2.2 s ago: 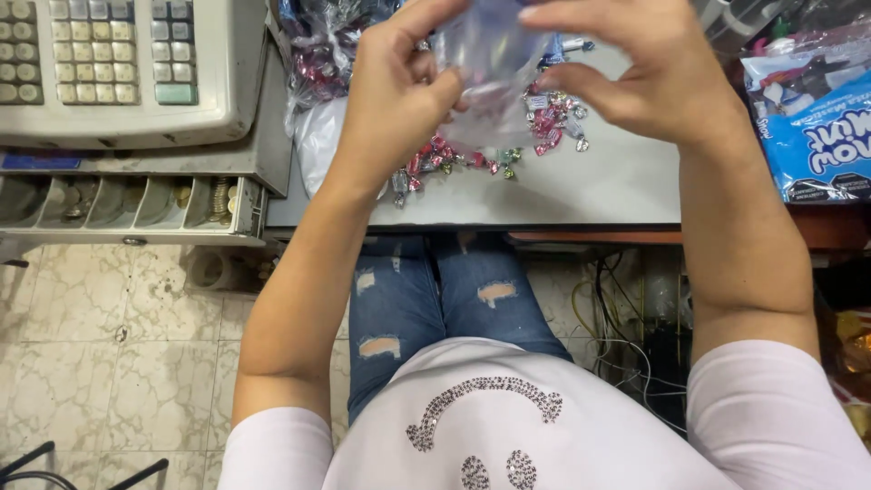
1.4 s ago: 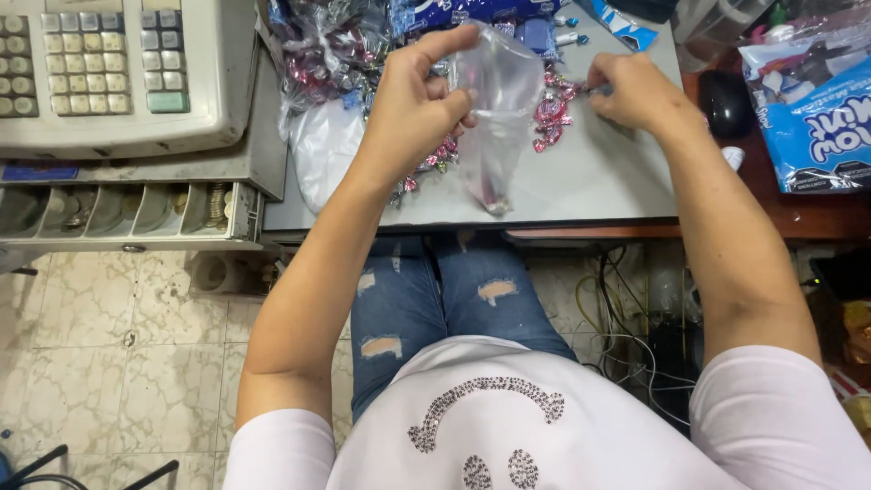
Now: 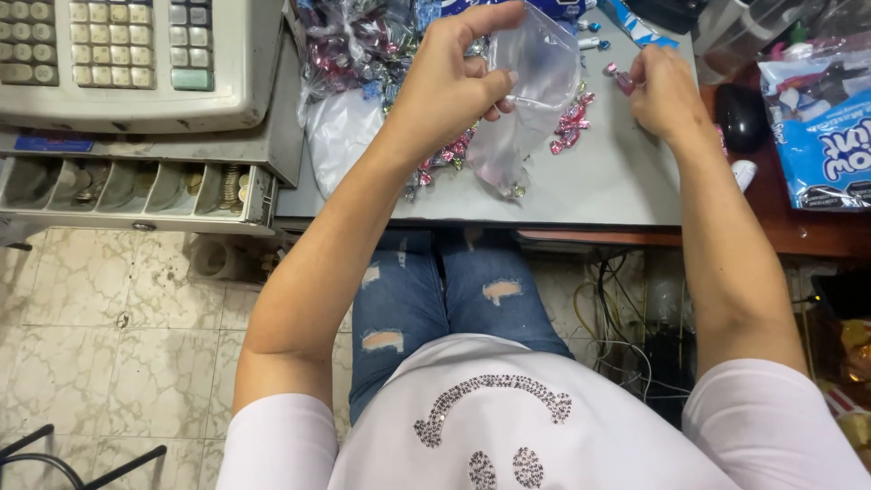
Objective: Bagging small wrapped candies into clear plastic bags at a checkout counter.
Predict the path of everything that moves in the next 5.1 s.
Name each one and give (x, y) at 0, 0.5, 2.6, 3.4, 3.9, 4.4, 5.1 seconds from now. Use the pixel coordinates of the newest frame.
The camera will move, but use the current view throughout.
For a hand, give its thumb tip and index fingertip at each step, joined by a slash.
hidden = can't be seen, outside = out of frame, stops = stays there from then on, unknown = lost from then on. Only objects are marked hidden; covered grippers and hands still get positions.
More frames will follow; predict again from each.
clear plastic bag with candies: (524, 98) (515, 111) (499, 112) (499, 114) (502, 116) (515, 117) (497, 123)
small bunch of wrapped candies: hidden hidden (565, 84) (565, 84) (601, 54) (628, 31) (506, 53)
left hand: (507, 78)/(518, 11) (493, 80)/(499, 30) (478, 85)/(488, 24) (482, 101)/(489, 26) (482, 103)/(493, 24) (503, 98)/(514, 23) (489, 85)/(509, 28)

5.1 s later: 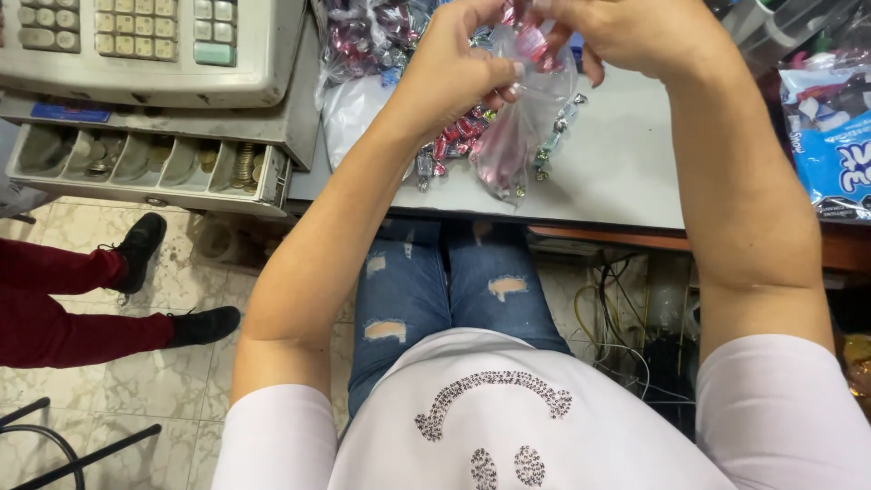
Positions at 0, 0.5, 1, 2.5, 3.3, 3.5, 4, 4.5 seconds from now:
clear plastic bag with candies: (520, 112) (518, 111) (495, 103) (511, 104) (501, 101) (506, 101) (503, 101) (508, 111)
red wrapped candy: hidden hidden hidden (549, 109) (549, 109) (549, 109) (577, 77) (536, 33)
left hand: (514, 73)/(539, 14) (516, 66)/(524, 23) (462, 83)/(470, 16) (488, 82)/(504, 11) (475, 78)/(484, 18) (477, 81)/(490, 17) (476, 79)/(491, 17) (494, 84)/(512, 19)
right hand: (538, 2)/(537, 26) (533, 69)/(530, 37) (535, 102)/(529, 62) unknown

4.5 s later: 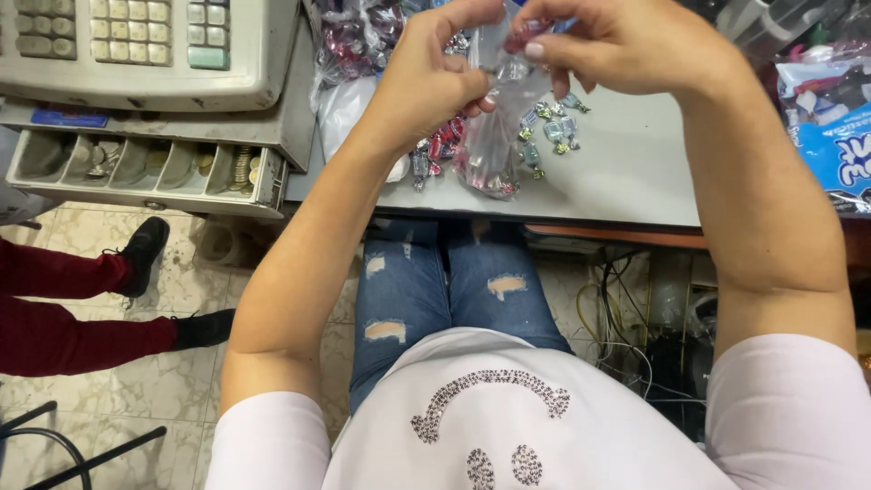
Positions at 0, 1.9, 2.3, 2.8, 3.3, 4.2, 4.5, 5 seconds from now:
clear plastic bag with candies: (501, 109) (493, 111) (492, 114) (500, 122) (429, 208) (439, 200) (495, 274) (489, 268)
left hand: (486, 82)/(502, 17) (477, 82)/(503, 15) (465, 68)/(483, 28) (476, 122)/(490, 162) (468, 182)/(517, 161) (484, 258)/(475, 247) (479, 256)/(488, 262) (479, 246)/(497, 237)
right hand: (529, 54)/(517, 50) (527, 20)/(503, 24) (502, 88)/(490, 27) (513, 89)/(546, 95) (482, 275)/(505, 275) (494, 283)/(484, 278) (505, 275)/(495, 271) (495, 244)/(520, 231)

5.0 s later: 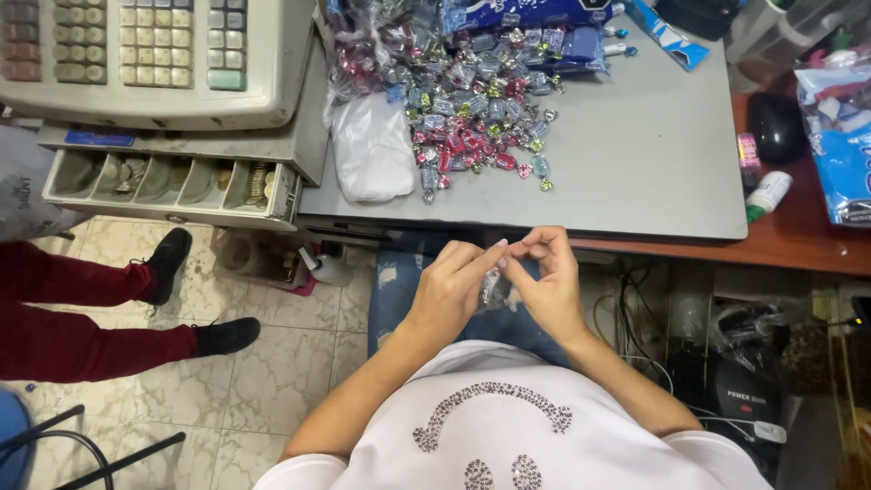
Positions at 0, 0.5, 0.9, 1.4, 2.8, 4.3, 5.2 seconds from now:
clear plastic bag with candies: (494, 283) (484, 290) (482, 290) (474, 283) (355, 62) stops
left hand: (484, 261)/(501, 252) (477, 266)/(472, 266) (486, 273)/(484, 271) (484, 269)/(475, 260) (377, 204)/(375, 196) (388, 211)/(388, 176) (397, 207)/(367, 160)
right hand: (501, 259)/(526, 245) (488, 272)/(503, 263) (487, 265)/(489, 260) (479, 267)/(475, 261) (360, 48)/(331, 28) (375, 181)/(380, 173) (382, 174)/(376, 168)

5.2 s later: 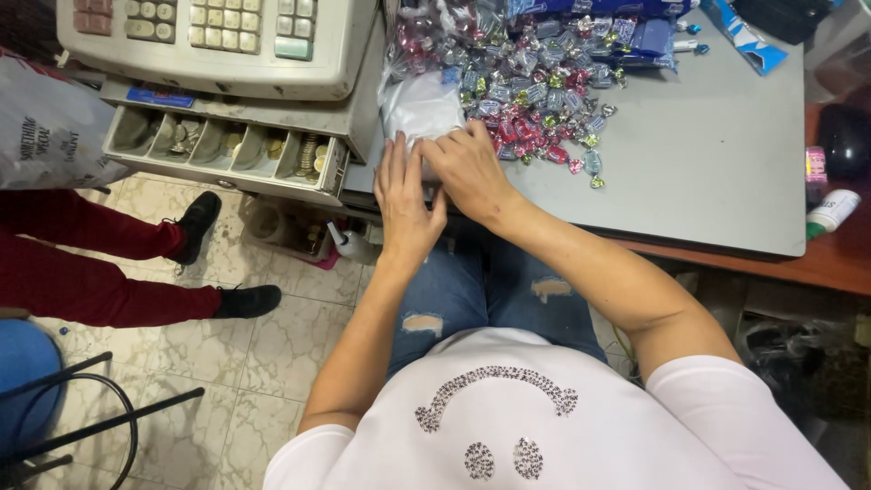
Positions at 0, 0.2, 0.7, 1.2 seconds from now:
empty clear plastic bag: (422, 116) (422, 116) (427, 129) (509, 163)
left hand: (442, 193)/(419, 142) (449, 190)/(424, 139) (449, 167)/(423, 130) (433, 162)/(401, 125)
right hand: (432, 158)/(427, 151) (440, 153)/(438, 157) (456, 158)/(469, 157) (575, 175)/(603, 130)

